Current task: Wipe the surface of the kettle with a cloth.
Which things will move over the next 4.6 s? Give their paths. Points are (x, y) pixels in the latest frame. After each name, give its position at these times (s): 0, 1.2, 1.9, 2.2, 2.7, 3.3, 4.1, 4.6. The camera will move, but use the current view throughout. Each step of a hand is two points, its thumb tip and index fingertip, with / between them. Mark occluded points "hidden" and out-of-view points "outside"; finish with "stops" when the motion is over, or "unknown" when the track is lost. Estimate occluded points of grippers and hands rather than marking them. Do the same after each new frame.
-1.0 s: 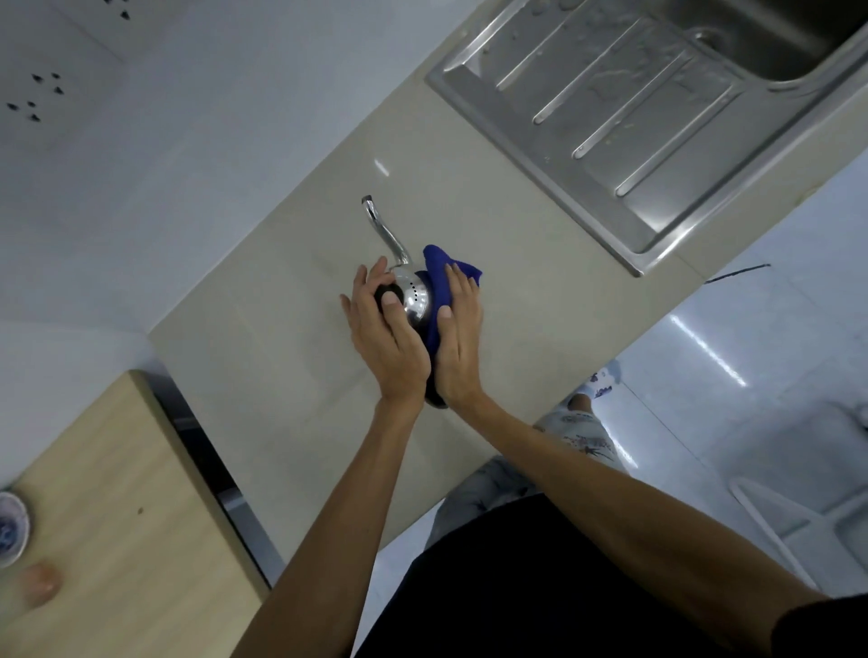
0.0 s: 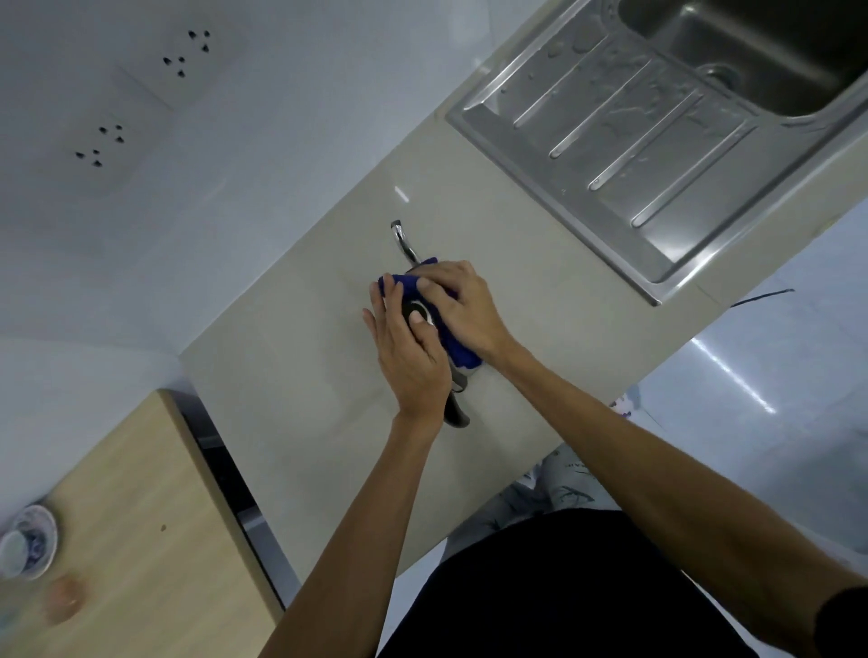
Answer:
steel gooseneck kettle: (429, 326) (453, 353) (463, 348) (459, 342) (444, 325) (435, 323) (447, 326) (451, 330)
blue cloth: (439, 312) (523, 345) (520, 348) (493, 340) (457, 332) (452, 319) (477, 321) (490, 350)
left hand: (409, 312)/(394, 287) (425, 326)/(407, 294) (437, 310)/(431, 263) (413, 304)/(384, 277) (410, 296)/(394, 263) (403, 295)/(400, 256) (407, 299)/(398, 261) (414, 295)/(402, 262)
right hand: (427, 279)/(409, 282) (505, 281)/(493, 306) (528, 276)/(523, 313) (492, 284)/(470, 283) (471, 285)/(444, 278) (447, 278)/(427, 284) (479, 295)/(462, 290) (496, 314)/(480, 314)

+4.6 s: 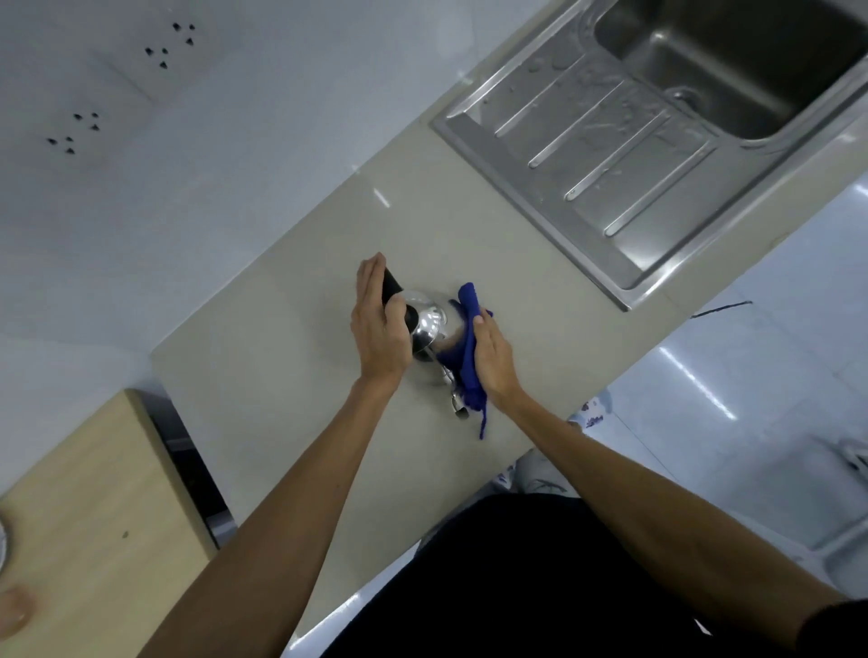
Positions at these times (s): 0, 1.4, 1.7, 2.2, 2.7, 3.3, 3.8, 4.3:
steel gooseneck kettle: (431, 330) (428, 351) (421, 352) (419, 354) (404, 377) (400, 399) (295, 383) (243, 357)
blue cloth: (469, 347) (541, 330) (556, 340) (549, 357) stops
left hand: (396, 294)/(384, 262) (391, 290)/(376, 281) (370, 298)/(373, 282) (353, 321)/(364, 290) (341, 389)/(330, 355) (370, 453)/(353, 440) (257, 433)/(244, 424) (198, 399)/(183, 393)
right hand: (475, 316)/(459, 316) (529, 275)/(528, 272) (542, 320)/(535, 284) (537, 337)/(534, 288) (462, 367)/(464, 331) (417, 327)/(425, 332) (305, 315)/(319, 315) (257, 297)/(271, 296)

